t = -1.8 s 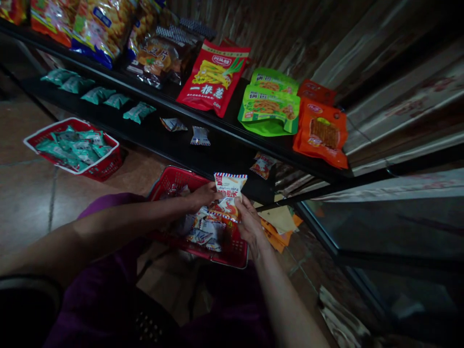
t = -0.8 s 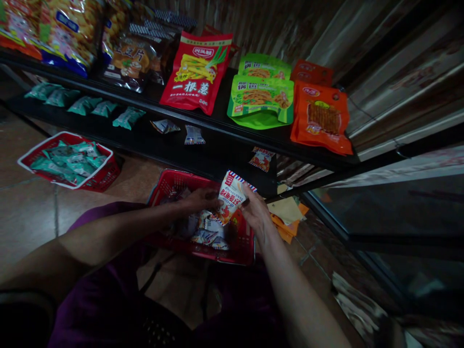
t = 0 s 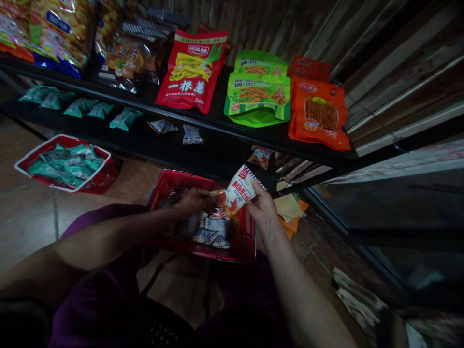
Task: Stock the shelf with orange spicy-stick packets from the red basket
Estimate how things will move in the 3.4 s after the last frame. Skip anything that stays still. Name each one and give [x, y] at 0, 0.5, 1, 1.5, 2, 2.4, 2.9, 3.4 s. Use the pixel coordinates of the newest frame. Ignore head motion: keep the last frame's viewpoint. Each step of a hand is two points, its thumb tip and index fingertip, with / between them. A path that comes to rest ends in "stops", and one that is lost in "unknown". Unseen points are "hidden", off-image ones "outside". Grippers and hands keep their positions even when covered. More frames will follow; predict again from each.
white and orange snack packet: [239, 192] [237, 195] [229, 198] [212, 177] [212, 177] [213, 180] [211, 181] [205, 183]
left hand: [221, 199]/[217, 204] [219, 207]/[218, 207] [226, 198]/[227, 195] [211, 178]/[213, 180] [209, 176]/[211, 177] [207, 176]/[214, 178] [201, 159]/[199, 160] [200, 163]/[197, 164]
right hand: [253, 181]/[251, 179] [250, 181]/[250, 180] [236, 178]/[238, 180] [223, 193]/[225, 190] [212, 195]/[219, 195] [213, 194]/[220, 193] [216, 200]/[220, 197] [220, 192]/[219, 191]

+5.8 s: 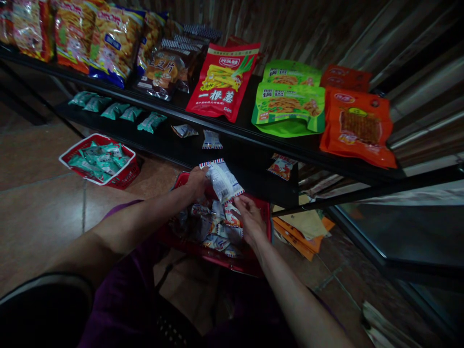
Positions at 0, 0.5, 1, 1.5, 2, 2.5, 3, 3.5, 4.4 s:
white and orange snack packet: [224, 182] [231, 186] [233, 185] [232, 183] [228, 182] [227, 182] [230, 183] [222, 189] [220, 199]
right hand: [236, 199]/[238, 198] [234, 203]/[243, 206] [235, 201]/[242, 201] [233, 201]/[240, 203] [248, 194]/[248, 193] [242, 195]/[245, 193] [243, 195]/[246, 194] [238, 200]/[236, 198] [231, 198]/[229, 191]

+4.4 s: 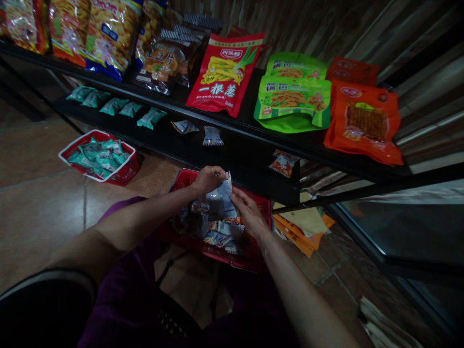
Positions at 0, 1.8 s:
left hand: [228, 176]/[225, 181] [217, 175]/[219, 183]
right hand: [232, 196]/[229, 189] [224, 208]/[229, 187]

